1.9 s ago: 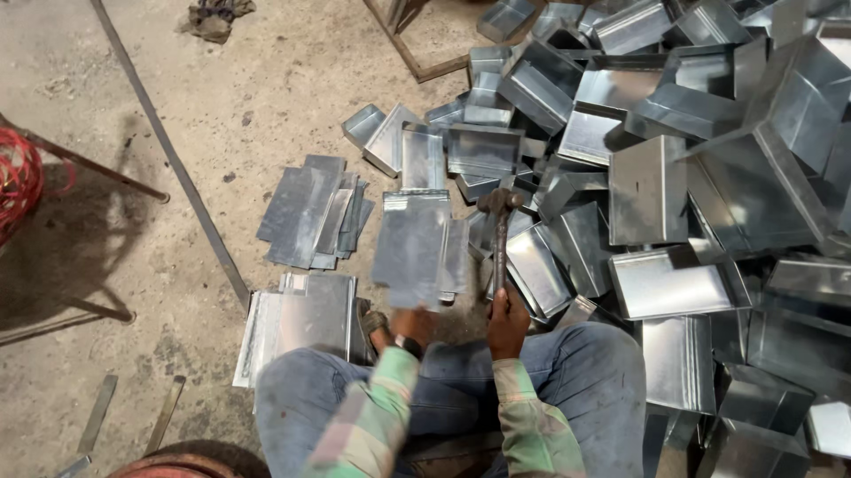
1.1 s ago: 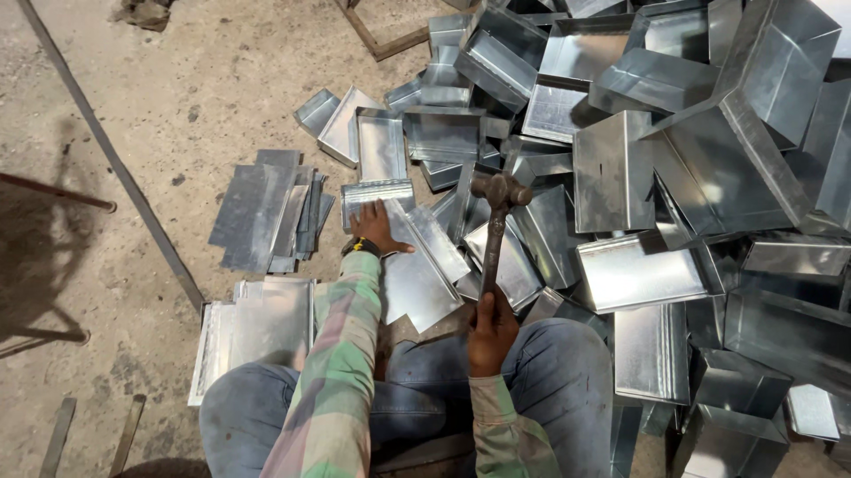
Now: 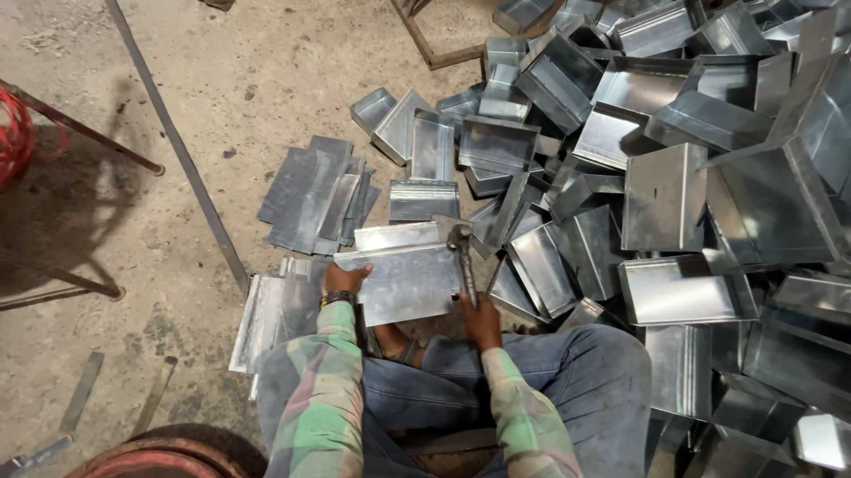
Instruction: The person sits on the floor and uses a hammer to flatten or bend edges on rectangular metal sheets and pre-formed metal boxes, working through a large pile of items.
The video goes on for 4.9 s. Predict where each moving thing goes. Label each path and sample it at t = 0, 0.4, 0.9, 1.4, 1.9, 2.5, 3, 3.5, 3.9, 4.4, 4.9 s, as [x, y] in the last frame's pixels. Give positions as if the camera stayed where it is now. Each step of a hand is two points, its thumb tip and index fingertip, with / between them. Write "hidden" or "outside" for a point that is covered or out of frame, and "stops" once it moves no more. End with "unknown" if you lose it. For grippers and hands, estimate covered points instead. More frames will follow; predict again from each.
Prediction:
hammer: [464, 260] [612, 249] [467, 265] [710, 322] [517, 229] [479, 250] [595, 272] [637, 230] [460, 268] [694, 304] [552, 220]
right hand: [463, 293]/[469, 300] [557, 286]/[542, 279] [473, 283]/[474, 296] [613, 311]/[582, 279] [514, 273]/[502, 290] [482, 283]/[478, 301] [529, 285]/[514, 278] [579, 281]/[556, 278] [477, 278]/[480, 294] [572, 301]/[550, 277] [533, 281]/[516, 289]

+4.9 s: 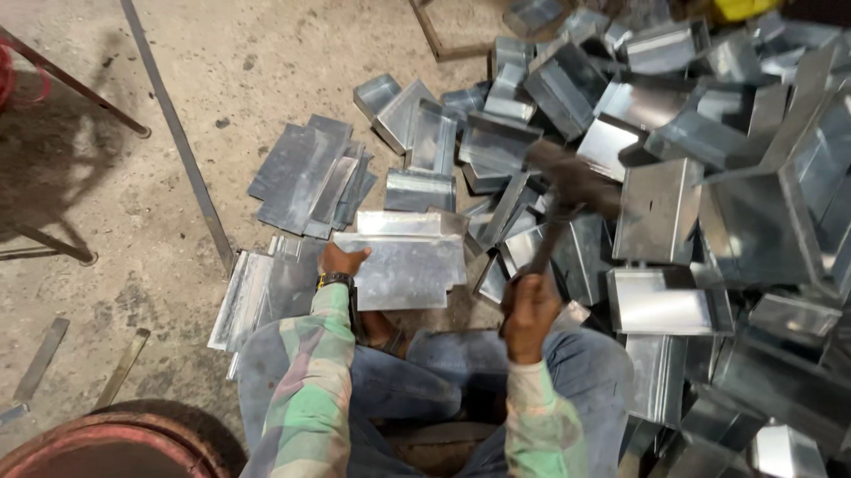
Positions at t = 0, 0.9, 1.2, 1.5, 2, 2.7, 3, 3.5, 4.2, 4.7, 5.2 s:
hammer: [556, 220] [491, 246] [531, 235] [480, 254] [468, 257] [485, 249] [487, 260] [466, 254] [483, 239] [465, 245] [495, 260]
left hand: [369, 251]/[339, 250] [370, 251]/[338, 253] [368, 251]/[337, 250] [370, 252]/[338, 253] [369, 252]/[336, 252] [366, 252]/[341, 251] [368, 255]/[348, 249] [368, 251]/[342, 248] [371, 253]/[338, 252] [372, 255]/[343, 253] [345, 235]/[317, 235]
right hand: [533, 278]/[514, 285] [479, 282]/[475, 283] [510, 284]/[499, 291] [471, 284]/[473, 293] [466, 291]/[467, 302] [481, 291]/[477, 307] [485, 289]/[479, 303] [469, 286]/[470, 294] [478, 285]/[481, 286] [464, 288]/[468, 280] [489, 296]/[482, 301]

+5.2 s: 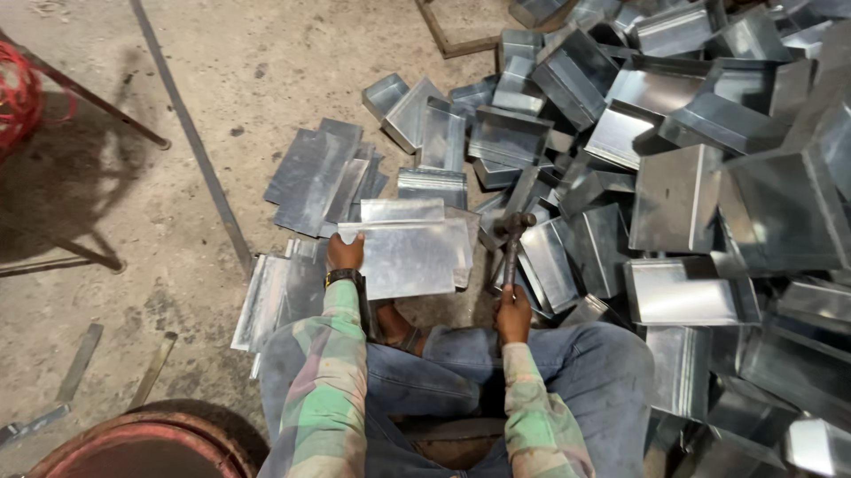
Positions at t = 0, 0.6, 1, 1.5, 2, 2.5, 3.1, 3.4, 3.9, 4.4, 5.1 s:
hammer: [512, 252] [475, 250] [470, 252] [470, 251] [470, 251] [470, 251] [473, 246] [473, 248] [474, 246] [508, 244] [482, 252]
notched flat metal sheet: [406, 250] [340, 178] stops
notched flat metal sheet: [307, 284] [307, 284] [307, 284] [351, 276] [359, 277] [354, 273] [350, 267] [350, 264] [343, 245] [424, 251] [432, 259]
left hand: [363, 231]/[336, 231] [298, 216]/[276, 227] [323, 255]/[304, 259] [329, 266]/[308, 265] [328, 260]/[320, 258] [303, 234]/[298, 230] [312, 256]/[296, 255] [324, 257]/[312, 257] [319, 231]/[310, 227] [458, 283]/[461, 277] [414, 264]/[389, 247]
right hand: [507, 288]/[500, 294] [484, 288]/[485, 288] [477, 284]/[478, 285] [477, 282]/[478, 282] [478, 283]/[479, 283] [478, 282]/[477, 282] [480, 281]/[477, 283] [480, 280]/[475, 283] [481, 281]/[479, 281] [511, 279]/[506, 278] [486, 286]/[487, 286]

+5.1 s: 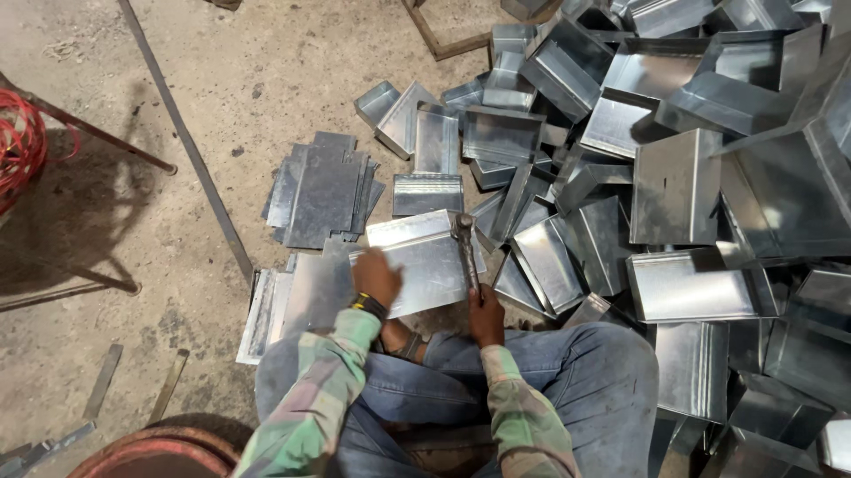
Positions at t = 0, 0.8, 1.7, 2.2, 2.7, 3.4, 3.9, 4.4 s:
hammer: [468, 252] [674, 236] [716, 250] [497, 227] [496, 245] [628, 288] [574, 198] [456, 251]
left hand: [401, 268]/[375, 253] [375, 264]/[351, 265] [371, 261]/[341, 266] [370, 261]/[340, 263] [373, 260]/[338, 261] [372, 263]/[343, 267] [370, 261]/[342, 265] [369, 259]/[338, 262]
right hand: [474, 286]/[476, 287] [576, 287]/[563, 261] [570, 279]/[553, 260] [497, 274]/[489, 295] [476, 284]/[481, 281] [512, 283]/[507, 272] [531, 274]/[517, 280] [465, 287]/[468, 298]

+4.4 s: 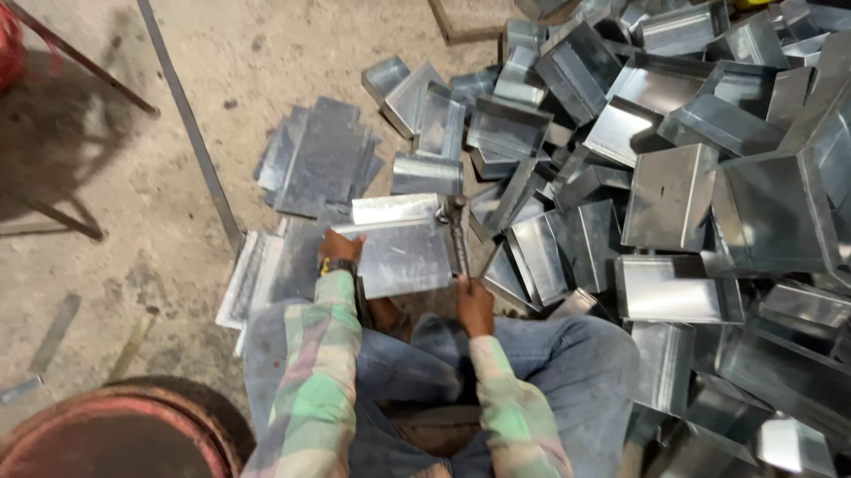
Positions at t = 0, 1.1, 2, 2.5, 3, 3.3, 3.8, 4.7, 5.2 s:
hammer: [457, 239] [557, 198] [490, 238] [566, 223] [476, 214] [505, 232] [512, 211] [476, 239] [465, 242]
right hand: [463, 273]/[464, 285] [510, 259]/[502, 254] [480, 272]/[475, 279] [516, 266]/[502, 269] [486, 272]/[475, 279] [490, 276]/[485, 271] [498, 267]/[490, 275] [478, 279]/[475, 282] [472, 281]/[476, 279]

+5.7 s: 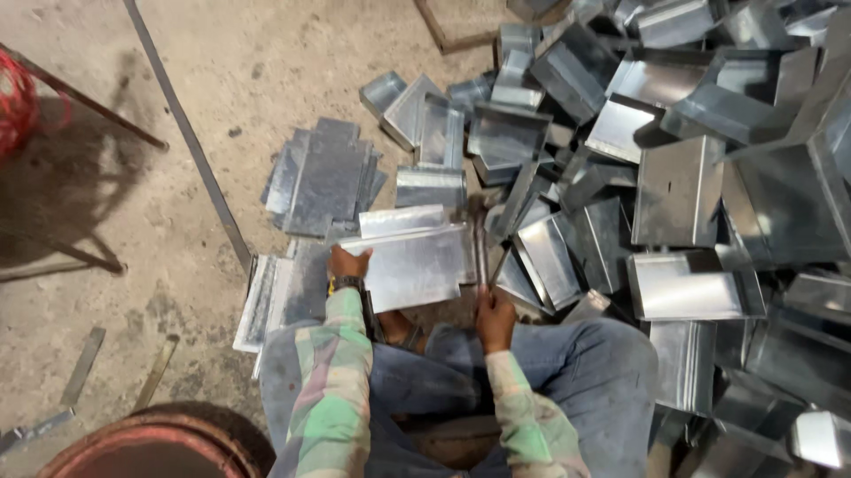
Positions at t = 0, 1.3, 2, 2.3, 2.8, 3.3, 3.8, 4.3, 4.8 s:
hammer: [479, 246] [465, 249] [488, 238] [513, 225] [535, 221] [524, 220] [576, 218] [509, 247] [732, 291]
notched flat metal sheet: [408, 260] [407, 262] [408, 250] [441, 244] [465, 261] [400, 250] [399, 235] stops
left hand: [372, 250]/[340, 250] [370, 253]/[340, 257] [371, 257]/[352, 268] [455, 298]/[444, 309] [451, 255]/[433, 204] [376, 260]/[323, 257] [373, 247]/[329, 245] stops
right hand: [482, 286]/[484, 286] [477, 286]/[480, 279] [489, 278]/[487, 278] [511, 271]/[500, 276] [529, 273]/[517, 270] [521, 272]/[511, 266] [552, 282]/[541, 265] [498, 292]/[500, 288] [625, 301]/[597, 274]

